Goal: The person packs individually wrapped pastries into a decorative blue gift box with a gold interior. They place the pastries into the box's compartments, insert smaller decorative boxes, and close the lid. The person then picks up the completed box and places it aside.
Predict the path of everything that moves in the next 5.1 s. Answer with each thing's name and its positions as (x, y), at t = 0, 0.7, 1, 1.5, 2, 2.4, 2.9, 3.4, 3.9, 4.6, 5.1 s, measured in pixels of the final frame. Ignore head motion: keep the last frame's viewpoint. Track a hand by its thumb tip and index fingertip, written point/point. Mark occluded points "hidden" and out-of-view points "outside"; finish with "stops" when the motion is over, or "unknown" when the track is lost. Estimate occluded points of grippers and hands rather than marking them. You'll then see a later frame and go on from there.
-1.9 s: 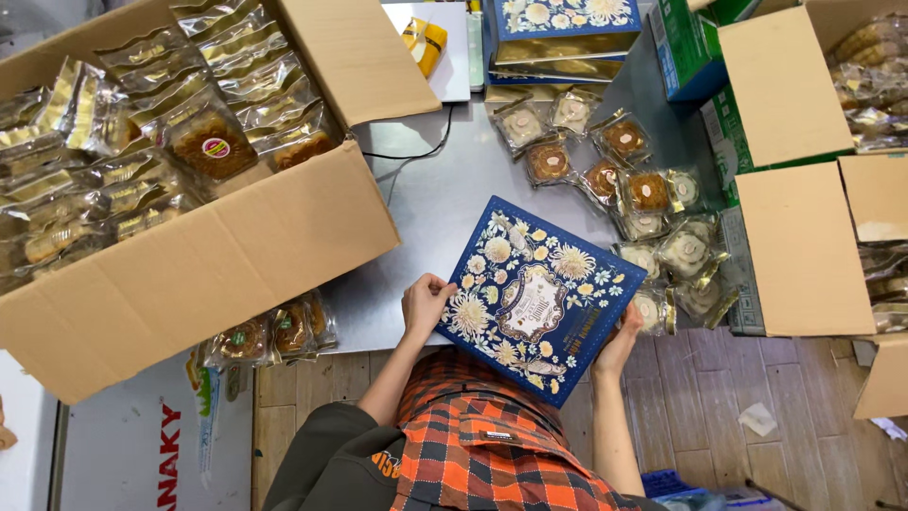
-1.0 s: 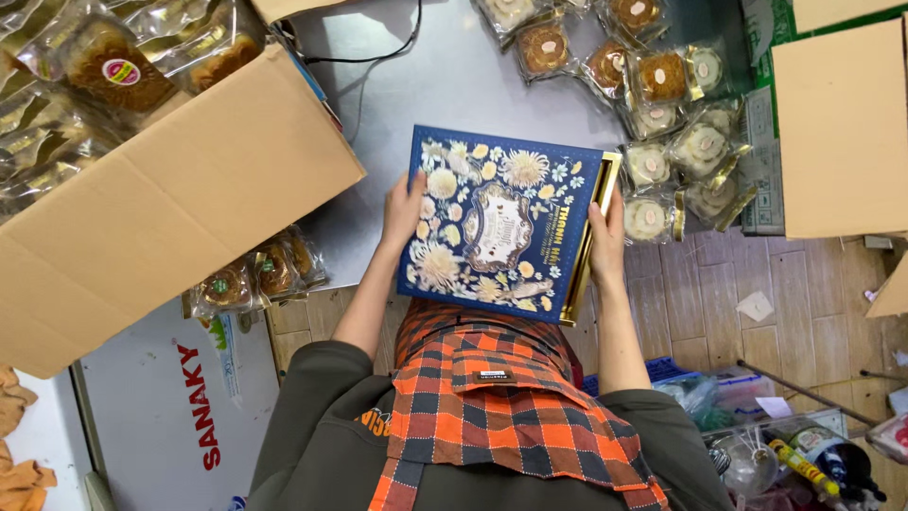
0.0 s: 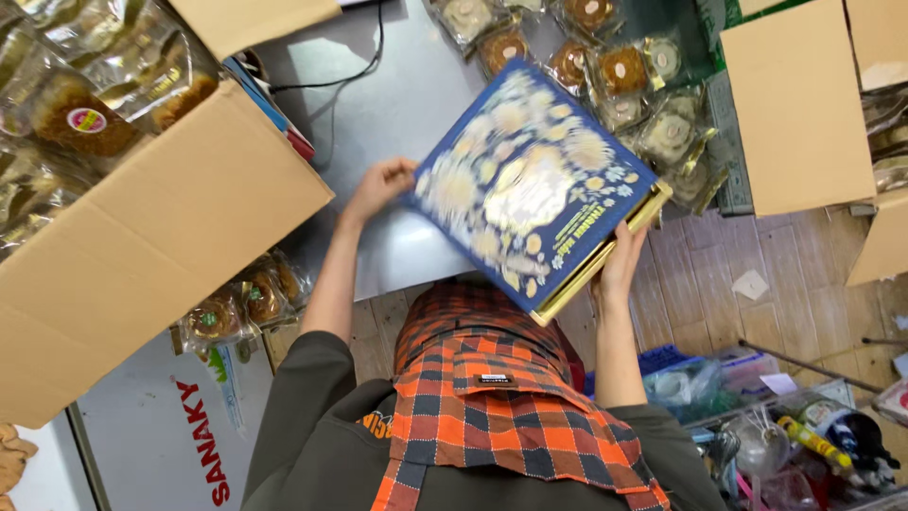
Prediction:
blue floral gift box lid: (531, 187) (563, 187) (559, 229) (522, 238) (518, 233) (476, 215) (532, 248) (514, 243) (498, 252) (490, 260) (491, 240)
gold box tray with four small decorative boxes: (603, 255) (638, 242) (638, 209) (615, 205) (634, 190) (628, 118) (625, 121) (513, 110) (501, 112) (498, 103) (492, 82)
left hand: (420, 178)/(420, 168) (451, 267)/(430, 257) (427, 192)/(413, 128) (422, 149)/(438, 138) (406, 149)/(419, 140) (346, 218)/(375, 178) (466, 244)/(450, 132) (393, 141)/(376, 113) (380, 143)/(386, 124) (387, 158)/(384, 125) (387, 158)/(380, 119)
right hand: (620, 220)/(647, 201) (658, 199)/(650, 181) (636, 186)/(621, 174) (625, 159)/(610, 150) (675, 122)/(652, 120) (677, 40)/(661, 34) (643, 43)/outside (649, 119)/(652, 82) (618, 154)/(618, 114) (600, 172)/(612, 118) (600, 167)/(616, 116)

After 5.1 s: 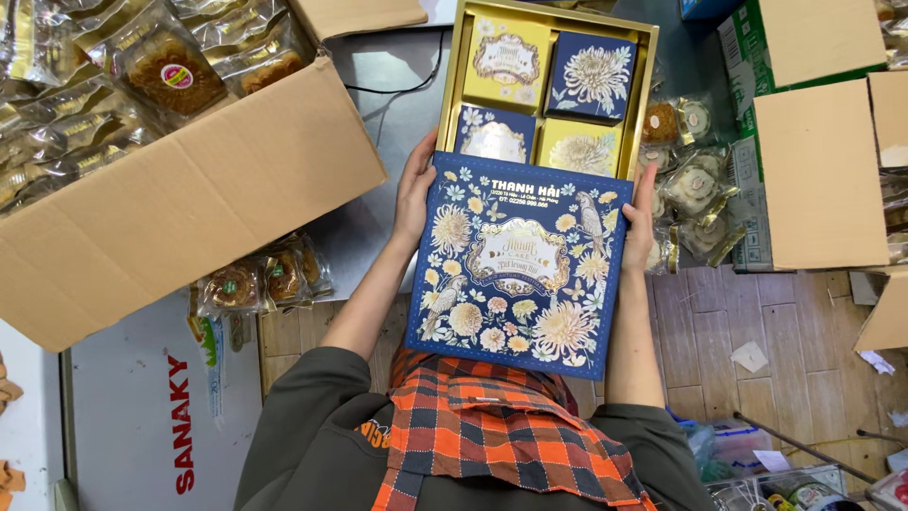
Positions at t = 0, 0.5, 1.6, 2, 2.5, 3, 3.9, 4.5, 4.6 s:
blue floral gift box lid: (518, 263) (515, 271) (513, 270) (504, 269) (499, 271) (495, 272) (478, 274) (423, 217) (402, 196)
gold box tray with four small decorative boxes: (542, 118) (533, 123) (535, 110) (519, 108) (502, 111) (493, 125) (454, 134) (572, 102) (581, 149)
left hand: (434, 171)/(433, 135) (434, 179)/(432, 161) (425, 179)/(426, 167) (417, 182)/(411, 169) (415, 196)/(412, 168) (414, 201)/(412, 180) (421, 236)/(388, 211) (353, 206)/(346, 203) (350, 205)/(336, 202)
right hand: (630, 210)/(649, 166) (613, 213)/(622, 174) (609, 224)/(621, 172) (596, 202)/(611, 171) (588, 211)/(603, 159) (571, 205)/(577, 179) (527, 156)/(520, 162) (644, 164)/(628, 160) (654, 208)/(640, 209)

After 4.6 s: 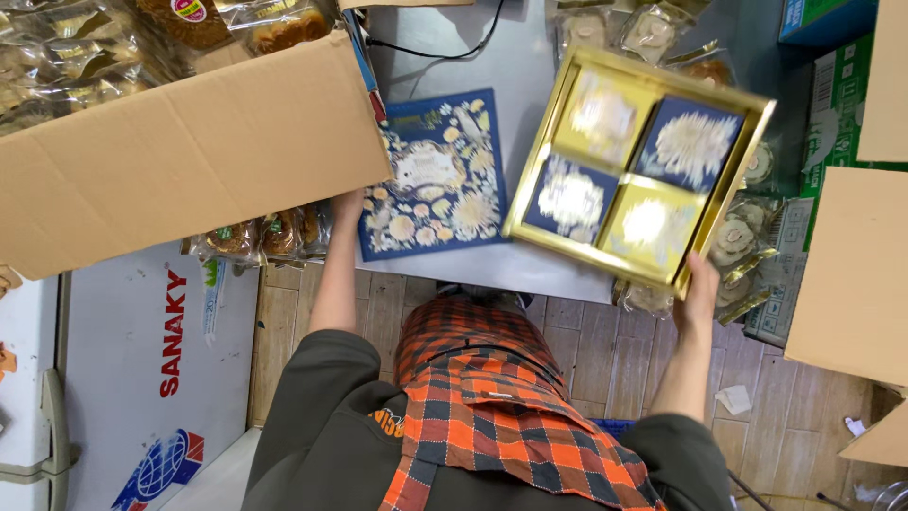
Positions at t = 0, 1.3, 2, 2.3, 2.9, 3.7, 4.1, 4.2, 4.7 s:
blue floral gift box lid: (430, 173) (502, 173) (625, 8) (486, 22) (439, 51) stops
gold box tray with four small decorative boxes: (634, 168) (626, 271) (502, 214) (504, 215) (514, 207) (528, 213) stops
left hand: (374, 171)/(359, 162) (452, 204)/(434, 152) (546, 41)/outside (439, 90)/(401, 43) (431, 159)/(393, 130) (488, 210)/(510, 144) (489, 211)/(511, 144) (490, 211)/(512, 144) (502, 214)/(514, 149)
right hand: (694, 254)/(678, 248) (696, 336)/(688, 327) (561, 274)/(560, 260) (566, 270)/(564, 258) (578, 254)/(591, 232) (520, 211)/(524, 189) (522, 208)/(523, 188) (522, 208)/(525, 186) (526, 208)/(529, 179)

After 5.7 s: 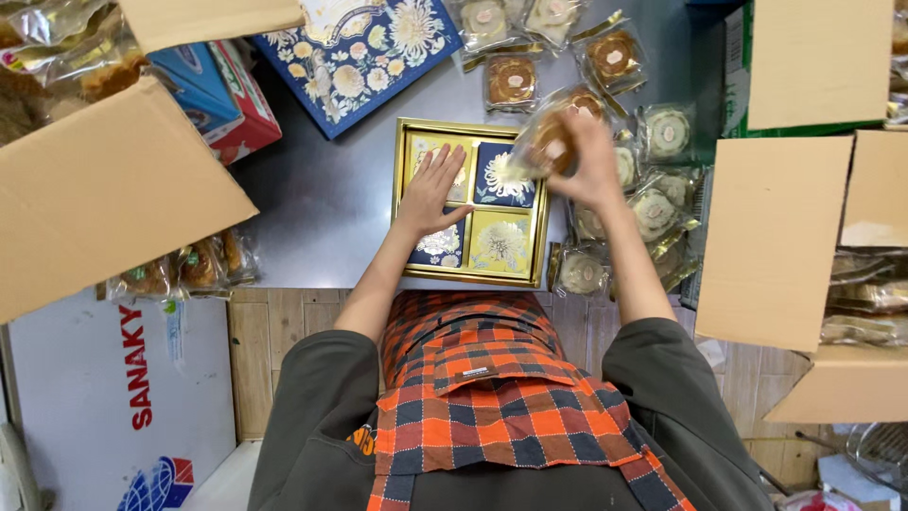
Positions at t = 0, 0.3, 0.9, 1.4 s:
wrapped brown mooncake: (550, 145) (506, 158) stops
wrapped white mooncake: (651, 212) (651, 212) (508, 175) (415, 157)
left hand: (474, 206)/(461, 151) (473, 204)/(461, 151) (431, 166)/(433, 143) (364, 222)/(346, 201)
right hand: (549, 177)/(560, 117) (548, 214)/(582, 138) (529, 196)/(523, 149) (464, 144)/(425, 118)

